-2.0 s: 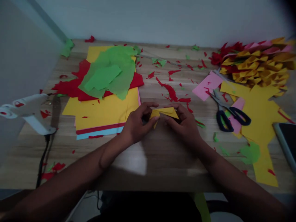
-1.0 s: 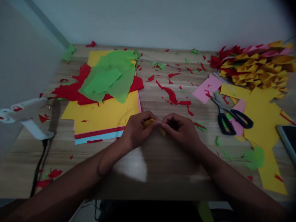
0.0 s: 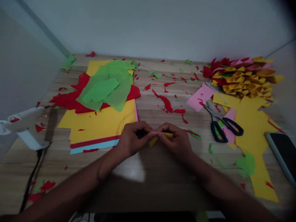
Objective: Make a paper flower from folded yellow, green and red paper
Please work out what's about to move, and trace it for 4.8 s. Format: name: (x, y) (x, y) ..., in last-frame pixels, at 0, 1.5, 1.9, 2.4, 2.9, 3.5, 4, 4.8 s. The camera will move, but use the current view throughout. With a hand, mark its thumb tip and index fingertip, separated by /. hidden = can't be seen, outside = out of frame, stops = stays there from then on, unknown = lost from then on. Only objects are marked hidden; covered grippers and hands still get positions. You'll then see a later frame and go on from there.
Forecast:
folded yellow paper flower piece: (158, 137) (153, 128) (157, 132) (155, 127) (160, 132) (155, 138) (157, 131) (157, 131)
left hand: (158, 133)/(153, 136) (147, 124)/(143, 129) (152, 128)/(150, 127) (151, 126)/(154, 119) (151, 125)/(148, 126) (150, 129)/(153, 123) (156, 130)/(152, 130) (151, 124)/(147, 125)
right hand: (157, 133)/(158, 136) (163, 127)/(164, 130) (160, 132)/(161, 125) (160, 127)/(161, 121) (152, 144)/(158, 116) (155, 133)/(154, 120) (156, 130)/(157, 130) (157, 129)/(159, 127)

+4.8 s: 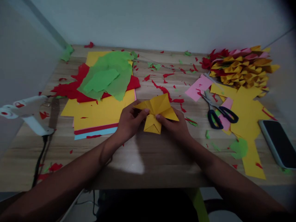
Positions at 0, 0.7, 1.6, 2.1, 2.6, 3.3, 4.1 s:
folded yellow paper flower piece: (155, 112) (163, 106) (169, 112) (167, 100) (160, 119) (163, 131) (159, 127)
white hot glue gun: (26, 110) (26, 110) (26, 110) (26, 110) (26, 110) (143, 114) (201, 124)
left hand: (150, 110)/(146, 112) (156, 119)/(152, 117) (153, 113)/(146, 110) (154, 115)/(149, 110) outside (118, 161)/(101, 157) (154, 125)/(156, 122)
right hand: (156, 115)/(158, 113) (166, 107)/(165, 112) (151, 120)/(155, 114) (158, 113)/(159, 111) (166, 119)/(174, 129) (113, 160)/(112, 149) (197, 129)/(189, 134)

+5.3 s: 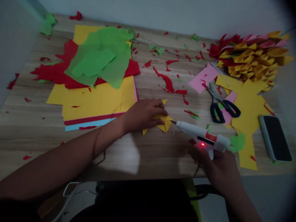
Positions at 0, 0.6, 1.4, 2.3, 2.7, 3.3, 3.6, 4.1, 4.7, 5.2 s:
folded yellow paper flower piece: (161, 120) (160, 121) (160, 120) (160, 121) (161, 121) (164, 120) (164, 121) (159, 120) (164, 132) (163, 134)
white hot glue gun: (202, 137) (193, 137) (189, 132) (193, 133) (196, 134) (212, 115) (209, 116) (209, 116) (211, 118) (201, 143)
left hand: (163, 124)/(166, 117) (163, 119)/(164, 119) (163, 118)/(165, 119) (163, 118)/(164, 119) (163, 118)/(164, 119) (162, 124)/(165, 121) (164, 125)/(168, 117) (165, 112)/(161, 113) (161, 121)/(157, 118) (163, 123)/(165, 117)
right hand: (192, 146)/(190, 149) (187, 143)/(185, 144) (184, 141)/(188, 151) (185, 139)/(191, 153) (188, 141)/(191, 152) (203, 118)/(192, 118) (200, 119)/(190, 127) (199, 120)/(191, 128) (200, 121)/(193, 125) (191, 148)/(189, 145)

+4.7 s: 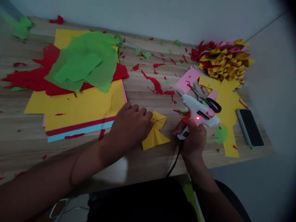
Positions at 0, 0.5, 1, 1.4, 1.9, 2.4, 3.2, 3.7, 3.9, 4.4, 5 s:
folded yellow paper flower piece: (156, 131) (156, 133) (155, 133) (156, 130) (158, 118) (158, 111) (158, 108) stops
white hot glue gun: (197, 113) (192, 137) (183, 132) (192, 122) (190, 128) (192, 116) (183, 111) (184, 113) (185, 121) (175, 131) (173, 127)
left hand: (153, 120)/(148, 118) (155, 123)/(157, 116) (154, 120)/(160, 114) (148, 120)/(161, 113) (145, 115)/(153, 112) (147, 122)/(153, 117) (147, 122)/(152, 116) (150, 118)/(150, 116) (149, 117)/(150, 116) (149, 116)/(150, 116) (147, 121)/(154, 114)
right hand: (188, 117)/(182, 122) (182, 144)/(181, 141) (176, 140)/(176, 139) (185, 127)/(179, 129) (179, 135)/(176, 132) (191, 123)/(179, 121) (185, 113)/(177, 112) (183, 117)/(174, 117) (182, 127)/(173, 127) (168, 138)/(166, 135) (167, 135)/(166, 134)

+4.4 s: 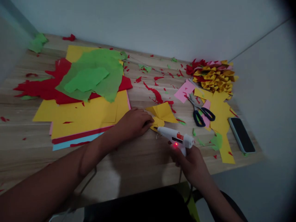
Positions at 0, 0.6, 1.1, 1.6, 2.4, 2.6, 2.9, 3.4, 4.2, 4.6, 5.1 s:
white hot glue gun: (176, 138) (175, 134) (171, 133) (171, 133) (172, 133) (173, 132) (176, 133) (197, 131) (207, 119) (33, 58) outside
left hand: (152, 124)/(152, 124) (150, 129)/(157, 121) (152, 127)/(156, 121) (148, 127)/(156, 121) (149, 125)/(156, 121) (149, 125)/(156, 121) (149, 125)/(155, 122) (154, 126)/(155, 124) (154, 118)/(149, 117) unknown
right hand: (171, 145)/(168, 142) (169, 142)/(168, 141) (166, 140)/(165, 139) (166, 139)/(166, 142) (168, 139)/(169, 142) (169, 139)/(170, 142) (172, 141)/(172, 142) (188, 132)/(182, 133) (196, 123)/(185, 121) outside/(2, 62) outside

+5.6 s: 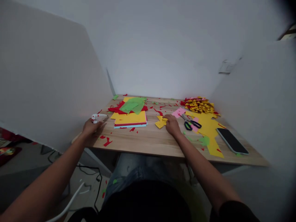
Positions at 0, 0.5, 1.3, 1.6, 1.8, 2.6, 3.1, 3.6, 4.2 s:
folded yellow paper flower piece: (161, 122) (159, 121) (150, 128) (151, 127) (150, 128) (151, 128) (153, 130) (154, 125) (152, 123)
left hand: (104, 122)/(99, 122) (88, 101)/(88, 99) (148, 131)/(147, 129) (148, 132)/(147, 129) (147, 132)/(146, 128) (148, 132)/(146, 129) (148, 131)/(148, 127) (146, 126)/(146, 123) (150, 123)/(149, 120)
right hand: (167, 120)/(163, 117) (158, 126)/(158, 121) (151, 133)/(151, 128) (150, 132)/(150, 128) (150, 132)/(151, 128) (149, 133)/(149, 126) (156, 125)/(157, 121) (161, 122)/(162, 118) (154, 128)/(154, 122)

